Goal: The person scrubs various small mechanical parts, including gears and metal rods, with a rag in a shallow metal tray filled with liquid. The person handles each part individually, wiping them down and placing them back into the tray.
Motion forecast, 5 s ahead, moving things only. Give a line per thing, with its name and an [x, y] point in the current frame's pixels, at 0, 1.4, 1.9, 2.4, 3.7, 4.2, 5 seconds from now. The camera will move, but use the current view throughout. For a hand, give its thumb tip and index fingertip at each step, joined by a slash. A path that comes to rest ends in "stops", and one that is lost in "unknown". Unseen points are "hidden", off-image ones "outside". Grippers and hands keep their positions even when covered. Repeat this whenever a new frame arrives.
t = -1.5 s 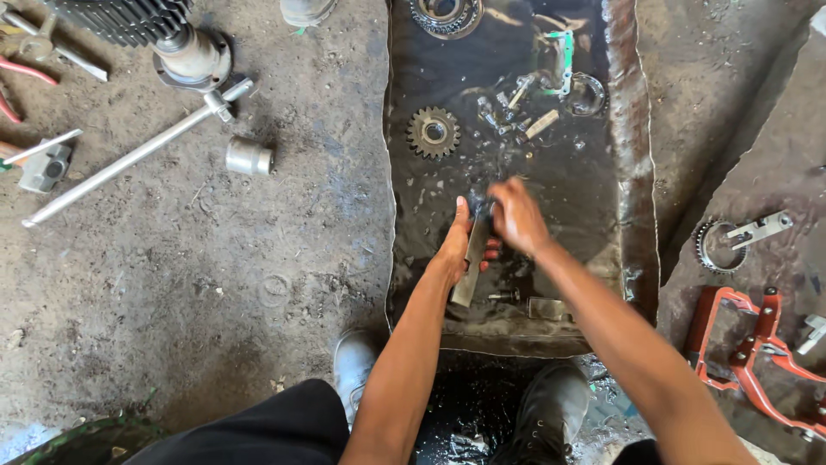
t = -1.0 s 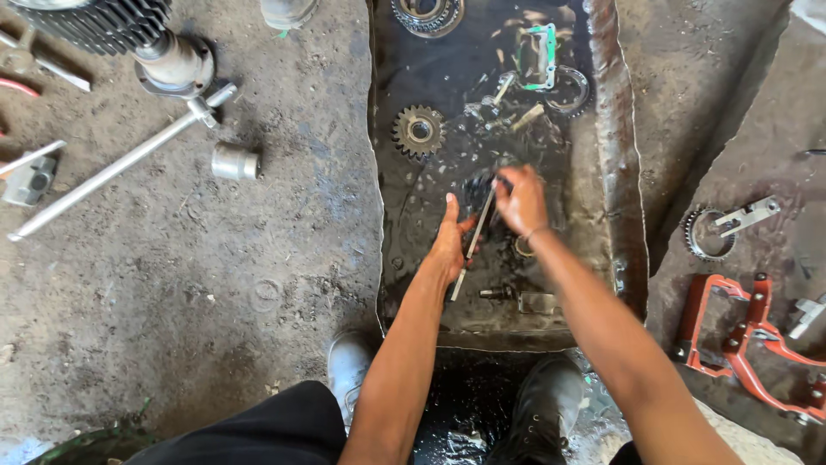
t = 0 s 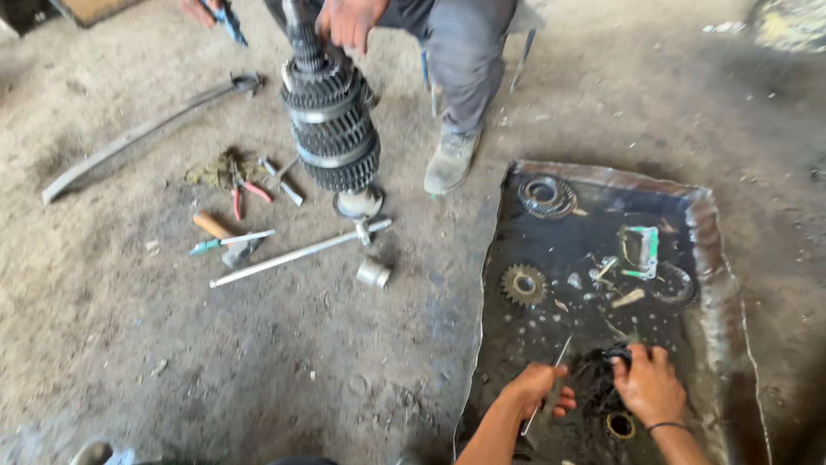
flat metal bar: [549, 384] hidden hidden [573, 369] [574, 379] [559, 389] [550, 386]
dark wet rag: [601, 368] [555, 351] [578, 373] [600, 395] hidden [570, 408] [558, 407]
left hand: [571, 360]/[577, 373] [555, 325]/[596, 333] [529, 323]/[574, 339] [534, 334]/[583, 356] [186, 333]/[154, 307] outside [96, 452]/outside
right hand: [617, 365]/[628, 349] [560, 356]/[558, 340] [550, 349]/[553, 338] [598, 394]/[599, 376] [555, 363]/[558, 362] [559, 383]/[563, 383] [548, 389]/[551, 392]

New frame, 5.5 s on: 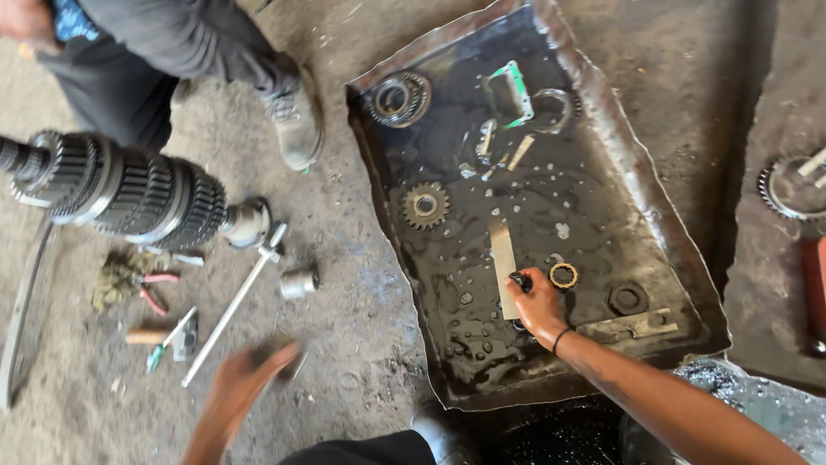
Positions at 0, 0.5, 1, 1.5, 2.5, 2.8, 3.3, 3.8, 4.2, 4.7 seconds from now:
flat metal bar: [505, 269] [502, 271] [506, 276] [495, 259] [491, 255] [487, 248] [496, 235] [501, 233] [482, 241] [484, 243]
dark wet rag: [520, 283] [519, 287] [521, 293] [508, 277] [540, 282] [545, 241] [499, 277] [508, 267] [549, 206] [479, 279]
small steel gear with wide bore: [279, 358] [417, 151] [413, 151] stops
left hand: [288, 355]/[279, 356] [423, 151]/[414, 130] [409, 143]/[406, 125] [486, 259]/[498, 250] [476, 259]/[496, 250] [474, 256]/[503, 250] [489, 237]/[506, 232] [495, 239]/[504, 235] [463, 244]/[481, 261] [464, 261]/[489, 249]
right hand: [503, 277]/[512, 276] [502, 284]/[516, 280] [506, 292]/[518, 288] [493, 268]/[501, 264] [534, 244]/[530, 241] [539, 232]/[533, 210] [487, 277]/[496, 258] [531, 282]/[506, 287] [555, 223]/[558, 200] [481, 281]/[479, 263]

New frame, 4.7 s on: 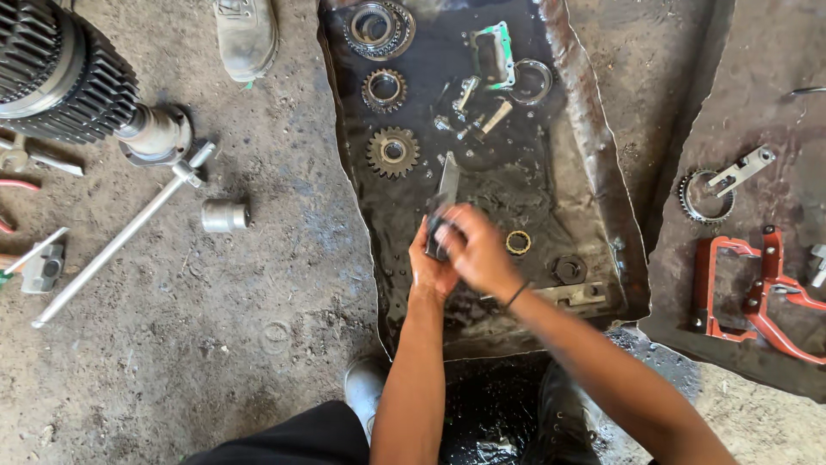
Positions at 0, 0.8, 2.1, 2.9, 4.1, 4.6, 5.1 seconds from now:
flat metal bar: [445, 200] [454, 202] [495, 218] [468, 173] [452, 184] [479, 189] [458, 170]
dark wet rag: [441, 232] [485, 187] [522, 180] [486, 206] [465, 223] [489, 129] [494, 233]
left hand: [423, 216]/[449, 208] [448, 238]/[455, 236] [468, 257]/[471, 227] [442, 234]/[440, 205] [458, 201]/[465, 191] [484, 221]/[493, 217] [463, 217]/[469, 201]
right hand: [443, 235]/[443, 217] [490, 184]/[489, 161] [492, 155]/[504, 170] [470, 160]/[488, 175] [456, 233]/[444, 215] [483, 128]/[493, 133] [473, 182]/[462, 194]

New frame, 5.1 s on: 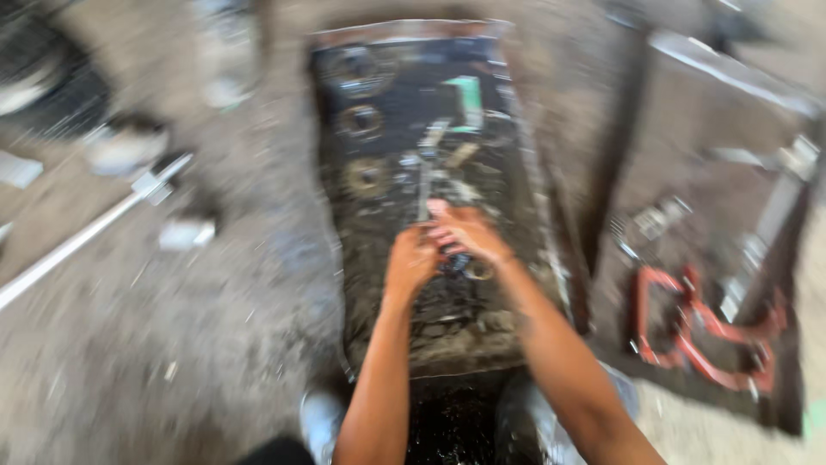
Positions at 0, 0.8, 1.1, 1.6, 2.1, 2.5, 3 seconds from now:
flat metal bar: [425, 200] [557, 149] [675, 198] [623, 200] stops
dark wet rag: [456, 261] [469, 254] [469, 254] [469, 254] [458, 249] [477, 221] [475, 224]
left hand: [428, 243]/[434, 229] [430, 244]/[422, 225] [424, 251]/[417, 236] [428, 251]/[420, 239] [402, 238]/[391, 233] [394, 263]/[363, 242] [428, 279]/[423, 270]
right hand: [438, 212]/[427, 223] [545, 174]/[537, 173] [646, 212]/[660, 217] [670, 198]/[677, 190] [455, 248]/[469, 221] [476, 232]/[488, 207] [474, 241]/[482, 212]

